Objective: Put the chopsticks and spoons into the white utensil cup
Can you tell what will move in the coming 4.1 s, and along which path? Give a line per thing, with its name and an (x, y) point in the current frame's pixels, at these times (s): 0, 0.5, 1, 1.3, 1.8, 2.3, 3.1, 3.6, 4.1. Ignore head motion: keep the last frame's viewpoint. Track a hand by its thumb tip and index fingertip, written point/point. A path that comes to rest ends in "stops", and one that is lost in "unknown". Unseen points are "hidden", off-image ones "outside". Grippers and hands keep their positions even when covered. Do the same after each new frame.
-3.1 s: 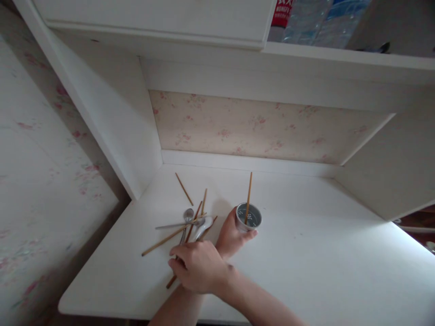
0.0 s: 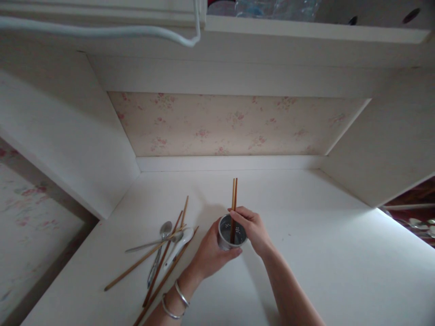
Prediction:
light wooden chopstick: (145, 258) (145, 258) (145, 258) (145, 258) (150, 253) (154, 248) (167, 239) (215, 182) (223, 202)
left hand: (241, 250)/(232, 219) (242, 250)/(233, 220) (243, 250)/(232, 219) (240, 246)/(229, 220) (184, 224)/(184, 228) (151, 254)/(150, 259) (186, 235)/(180, 244) (227, 190)/(223, 187) (230, 211)/(231, 212)
right hand: (231, 212)/(229, 215) (234, 211)/(230, 216) (241, 213)/(231, 206) (234, 252)/(223, 216) (231, 250)/(223, 221) (231, 250)/(224, 221) (231, 248)/(224, 220) (232, 252)/(224, 220) (232, 252)/(224, 217)

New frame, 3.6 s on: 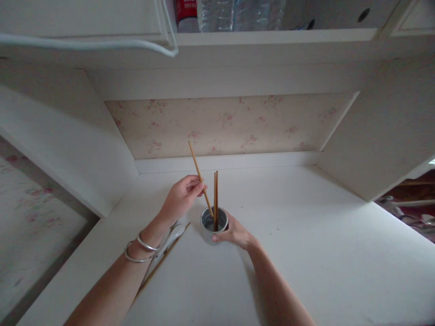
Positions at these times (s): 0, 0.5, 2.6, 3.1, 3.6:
light wooden chopstick: (201, 179) (213, 198) hidden hidden hidden
light wooden chopstick: (175, 212) (175, 212) hidden (174, 198) (175, 175)
left hand: (205, 185)/(204, 182) (213, 206)/(216, 206) (215, 240)/(211, 210) unknown

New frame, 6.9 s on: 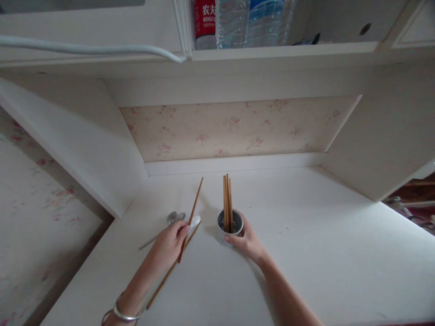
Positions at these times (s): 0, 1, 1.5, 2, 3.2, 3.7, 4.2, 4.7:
white utensil cup: (230, 225) (231, 225) (231, 226) (231, 225) hidden (226, 229) (223, 226) (219, 223)
dark brown wooden chopstick: (190, 220) (222, 197) (223, 198) (223, 202) hidden hidden hidden hidden
long wooden chopstick: (172, 268) hidden hidden hidden (174, 267) (168, 255) (207, 182) (237, 194)
left hand: (188, 226)/(189, 233) (224, 208)/(223, 206) stops
right hand: (226, 238)/(228, 211) (226, 238)/(229, 209) (226, 238)/(229, 209) (226, 238)/(229, 209) (180, 257)/(180, 260) (174, 249)/(172, 252) (201, 197)/(206, 183) (233, 195)/(233, 195)

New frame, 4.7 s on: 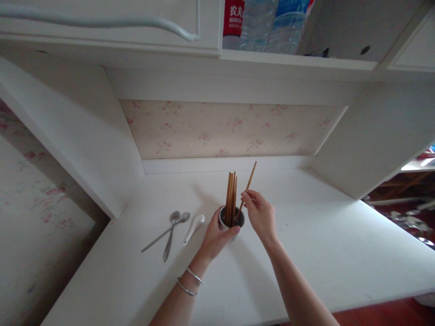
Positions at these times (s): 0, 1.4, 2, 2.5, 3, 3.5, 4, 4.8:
long thin metal spoon: (166, 232) (166, 232) (169, 231) (192, 201) (223, 198) (224, 204) (223, 200) (223, 200)
left hand: (240, 227)/(231, 206) (221, 226)/(220, 216) (173, 230)/(173, 235) (200, 203)/(198, 202) (228, 192)/(225, 193) (232, 209)/(229, 205) (241, 231)/(235, 211) (237, 233)/(231, 217)
right hand: (244, 194)/(243, 193) (231, 239)/(232, 211) (232, 239)/(233, 210) (232, 240)/(233, 209) (232, 239)/(234, 208) (231, 240)/(233, 208) (232, 241)/(234, 209) (165, 233)/(169, 225)

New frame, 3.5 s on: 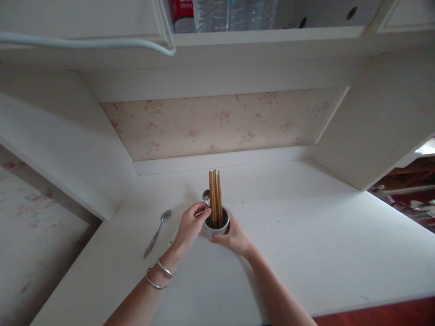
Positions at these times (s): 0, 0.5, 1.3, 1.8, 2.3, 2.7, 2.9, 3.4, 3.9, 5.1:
white utensil cup: (217, 223) (214, 224) (206, 225) (204, 223) (205, 223) (206, 224) (207, 223) (208, 223) (210, 223) (214, 224)
metal spoon with wide handle: (157, 234) (157, 234) (152, 235) (152, 232) (188, 199) (230, 196) (228, 203) (282, 175) stops
white ceramic spoon: (180, 226) (180, 226) (180, 226) (180, 226) (180, 226) (180, 226) (180, 226) (180, 226) (180, 226) (179, 199)
left hand: (211, 208)/(210, 204) (217, 232)/(215, 210) (215, 233)/(211, 216) (213, 232)/(211, 213) unknown
right hand: (210, 240)/(215, 207) (210, 242)/(216, 208) (146, 234)/(152, 226) (151, 225)/(151, 216) (178, 198)/(190, 195) (224, 191)/(231, 187) (221, 200)/(225, 196) (214, 219)/(218, 201) (206, 237)/(211, 213) (210, 239)/(214, 208)

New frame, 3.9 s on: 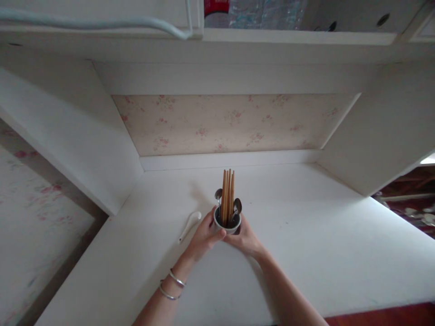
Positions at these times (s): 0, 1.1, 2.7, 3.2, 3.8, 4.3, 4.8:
white utensil cup: (227, 223) (230, 223) (253, 200) (282, 187) (281, 187) (277, 186) (277, 186)
white ceramic spoon: (190, 225) (194, 197) (282, 179) stops
left hand: (226, 231)/(223, 208) (196, 201)/(194, 200) (214, 216)/(212, 222) (214, 218)/(212, 223) (214, 219)/(212, 223) stops
right hand: (221, 236)/(224, 212) (224, 238)/(227, 207) (247, 206)/(253, 193) (276, 188)/(284, 180) (279, 193)/(291, 181) (233, 206)/(237, 217) (213, 212)/(217, 225)

